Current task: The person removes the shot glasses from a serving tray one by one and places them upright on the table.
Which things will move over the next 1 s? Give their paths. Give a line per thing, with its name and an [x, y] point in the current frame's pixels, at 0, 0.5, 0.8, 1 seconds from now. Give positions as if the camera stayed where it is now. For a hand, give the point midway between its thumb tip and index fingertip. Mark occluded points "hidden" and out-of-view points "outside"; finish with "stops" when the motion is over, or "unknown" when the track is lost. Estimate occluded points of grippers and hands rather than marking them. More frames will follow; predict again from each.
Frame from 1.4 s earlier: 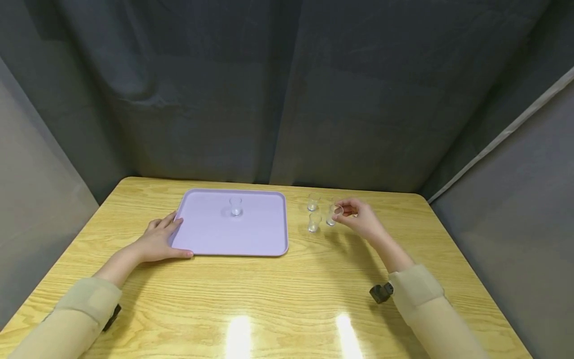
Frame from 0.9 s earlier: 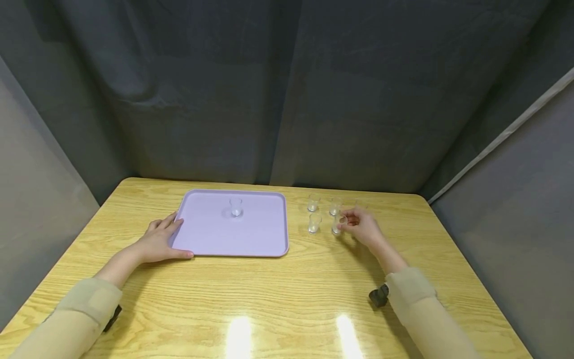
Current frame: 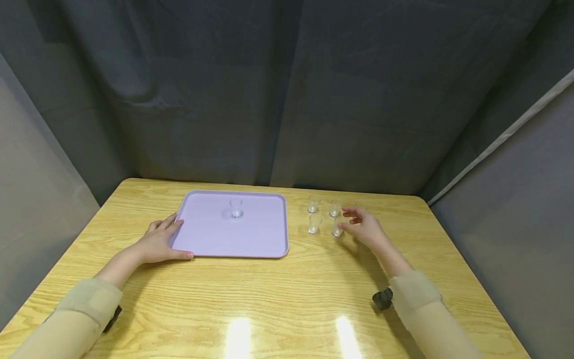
right hand: [348, 215] [338, 206] [324, 201] [314, 199]

